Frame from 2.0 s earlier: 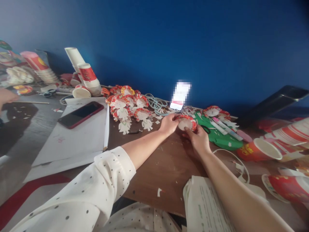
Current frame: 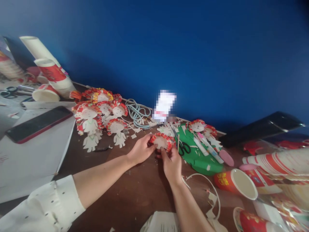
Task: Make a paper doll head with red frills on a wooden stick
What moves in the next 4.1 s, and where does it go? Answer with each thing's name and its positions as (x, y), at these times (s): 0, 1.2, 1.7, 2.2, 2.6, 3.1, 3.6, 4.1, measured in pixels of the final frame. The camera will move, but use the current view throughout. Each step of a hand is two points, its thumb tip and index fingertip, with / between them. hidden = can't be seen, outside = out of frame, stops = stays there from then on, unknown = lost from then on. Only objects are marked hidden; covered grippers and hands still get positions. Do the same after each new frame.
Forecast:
paper doll head with red frills: (162, 142) (159, 135) (161, 140) (155, 131) (152, 126) (152, 131) stops
black-handled scissors: (182, 146) (182, 146) (179, 146) (186, 150) (169, 168) (162, 174) stops
left hand: (157, 145)/(158, 137) (159, 140)/(158, 139) (162, 143)/(160, 141) (153, 136)/(153, 135) (148, 132)/(149, 130) (149, 134)/(151, 133) (149, 134)/(149, 135) (149, 134)/(148, 135)
right hand: (161, 147)/(163, 147) (189, 142)/(188, 137) (185, 151)/(183, 145) (180, 154)/(183, 143) (161, 163)/(163, 153) (152, 171)/(154, 157) (153, 170)/(155, 156) (156, 171)/(155, 159)

